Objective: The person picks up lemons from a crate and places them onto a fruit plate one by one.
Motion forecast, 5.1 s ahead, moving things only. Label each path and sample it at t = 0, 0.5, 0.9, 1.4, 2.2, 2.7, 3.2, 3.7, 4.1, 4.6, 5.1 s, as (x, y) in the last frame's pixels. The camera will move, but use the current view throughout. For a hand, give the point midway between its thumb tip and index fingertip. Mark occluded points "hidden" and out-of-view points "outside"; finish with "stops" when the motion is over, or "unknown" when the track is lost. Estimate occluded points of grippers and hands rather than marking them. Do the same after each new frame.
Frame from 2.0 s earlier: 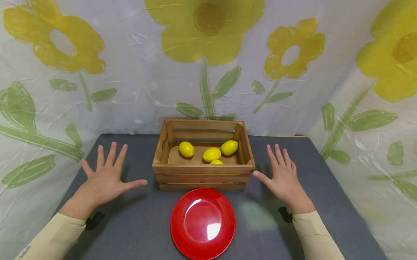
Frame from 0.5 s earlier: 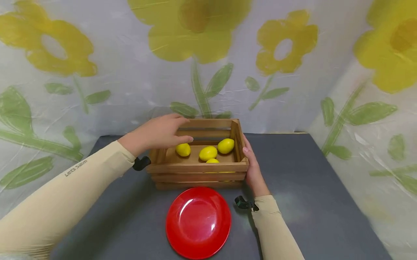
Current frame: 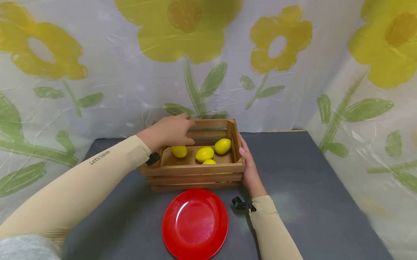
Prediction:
yellow lemon: (179, 151) (179, 151) (183, 153) (183, 153) (182, 153) (185, 147) (178, 150) (182, 182) (183, 202) (186, 210) (186, 211)
left hand: (191, 136) (185, 147) (184, 150) (181, 150) (180, 151) (182, 150) (178, 155) (179, 185) (181, 205) (183, 212) (183, 211)

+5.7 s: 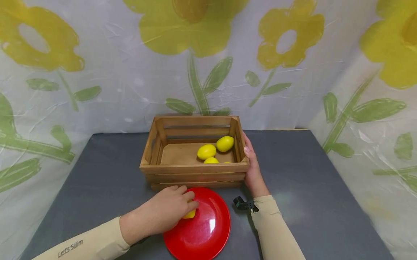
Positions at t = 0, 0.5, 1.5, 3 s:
yellow lemon: (189, 212) (190, 213) (192, 208) (191, 203)
left hand: (186, 215) (187, 216) (188, 211) (208, 139)

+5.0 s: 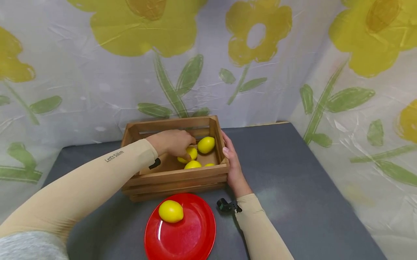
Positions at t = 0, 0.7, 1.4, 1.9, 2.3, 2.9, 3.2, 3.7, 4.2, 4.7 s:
yellow lemon: (189, 154) (189, 154) (183, 149) (176, 148) (172, 152) (169, 175) (166, 192) (160, 223) (159, 234) (160, 234)
left hand: (189, 152) (189, 154) (181, 148) (175, 149) (172, 155) (171, 178) (167, 195) (159, 226) (160, 236) (162, 238)

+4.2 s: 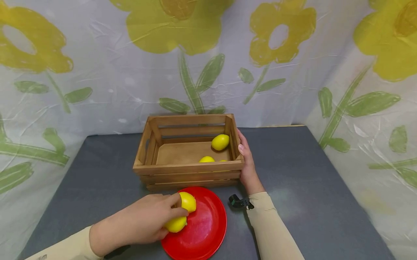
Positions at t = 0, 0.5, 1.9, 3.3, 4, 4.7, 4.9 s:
left hand: (176, 225) (177, 227) (176, 228) (192, 205) (209, 166) (219, 143) (222, 146)

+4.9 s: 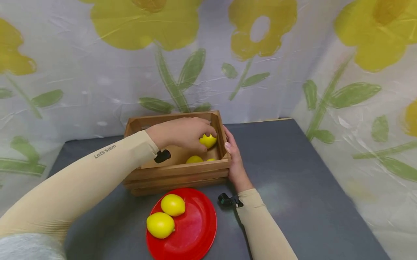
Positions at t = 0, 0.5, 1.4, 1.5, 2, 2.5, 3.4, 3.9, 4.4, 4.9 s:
left hand: (207, 145) (211, 154) (214, 159) (213, 159) (212, 160) (214, 163) (214, 164) (214, 164) (213, 163) (212, 158)

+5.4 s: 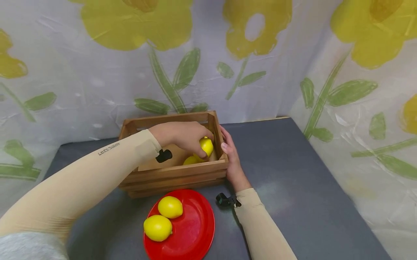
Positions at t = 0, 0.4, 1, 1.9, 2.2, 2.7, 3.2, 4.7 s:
yellow lemon: (205, 147) (198, 144) (189, 142) (200, 202) (201, 210) (201, 212) stops
left hand: (206, 149) (199, 145) (192, 145) (201, 205) (199, 216) (198, 217) (196, 221) (196, 217)

